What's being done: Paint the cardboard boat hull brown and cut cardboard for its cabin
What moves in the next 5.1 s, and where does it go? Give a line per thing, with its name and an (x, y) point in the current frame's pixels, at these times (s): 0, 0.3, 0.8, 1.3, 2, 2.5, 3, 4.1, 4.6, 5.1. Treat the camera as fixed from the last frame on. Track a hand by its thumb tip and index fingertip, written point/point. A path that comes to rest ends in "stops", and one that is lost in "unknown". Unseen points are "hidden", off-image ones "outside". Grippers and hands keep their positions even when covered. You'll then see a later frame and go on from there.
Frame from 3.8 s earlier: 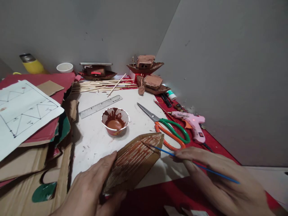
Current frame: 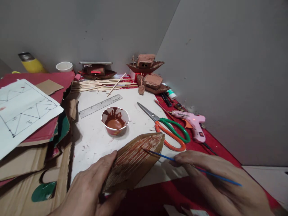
cardboard boat hull: (134, 161) (134, 161) (135, 161) (137, 161) (140, 162) (139, 163) (138, 164) (137, 163) (137, 162) (139, 161)
blue paintbrush: hidden (174, 175) (173, 179) (165, 179) (165, 181) (202, 172) (145, 125) (177, 130) (160, 163) (166, 161)

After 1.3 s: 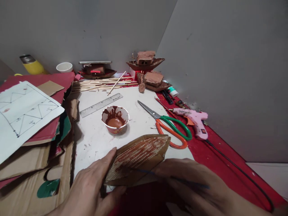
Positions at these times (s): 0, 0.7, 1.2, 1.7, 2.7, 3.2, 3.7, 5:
blue paintbrush: (166, 176) (166, 178) (203, 169) (144, 123) (176, 128) (160, 160) (166, 159) (170, 170)
right hand: (172, 180)/(158, 170) (171, 182)/(155, 172) (197, 168)/(184, 162) (148, 125)/(137, 127) (179, 126)/(175, 125) (160, 158)/(156, 157) (166, 158)/(161, 157) (173, 172)/(164, 163)

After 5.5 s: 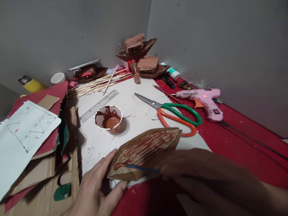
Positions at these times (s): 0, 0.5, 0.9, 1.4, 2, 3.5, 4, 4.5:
blue paintbrush: (173, 174) (171, 173) (170, 175) (168, 172) (172, 164) (175, 167) (173, 171) (179, 161)
right hand: (181, 175)/(166, 171) (175, 170)/(162, 166) (180, 177)/(164, 175) (177, 174)/(162, 169) (179, 166)/(165, 163) (179, 168)/(168, 167) (179, 173)/(165, 173) (183, 160)/(174, 166)

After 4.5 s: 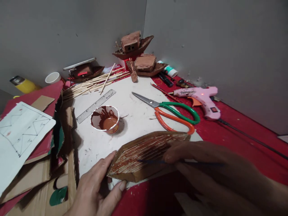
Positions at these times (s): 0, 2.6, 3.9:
blue paintbrush: (177, 162) (197, 158) (177, 168)
right hand: (180, 161)/(172, 168) (184, 156)/(182, 167) (175, 166)/(158, 157)

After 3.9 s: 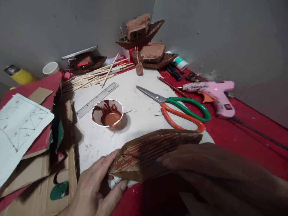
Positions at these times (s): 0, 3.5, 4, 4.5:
blue paintbrush: (189, 171) (220, 162) (199, 166) (218, 154)
right hand: (184, 167)/(167, 158) (210, 155)/(203, 164) (195, 164)/(185, 168) (201, 147)/(215, 171)

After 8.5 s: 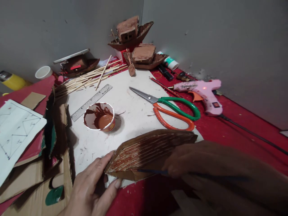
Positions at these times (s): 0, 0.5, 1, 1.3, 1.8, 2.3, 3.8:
cardboard boat hull: (148, 154) (148, 155) (150, 154) (147, 157) (144, 159) (134, 156) (130, 153)
left hand: (116, 179)/(114, 154) (115, 180)/(113, 154) (117, 182)/(114, 153) (119, 183)/(113, 155) (120, 183)/(111, 157) (120, 190)/(116, 177) (114, 184)/(111, 172)

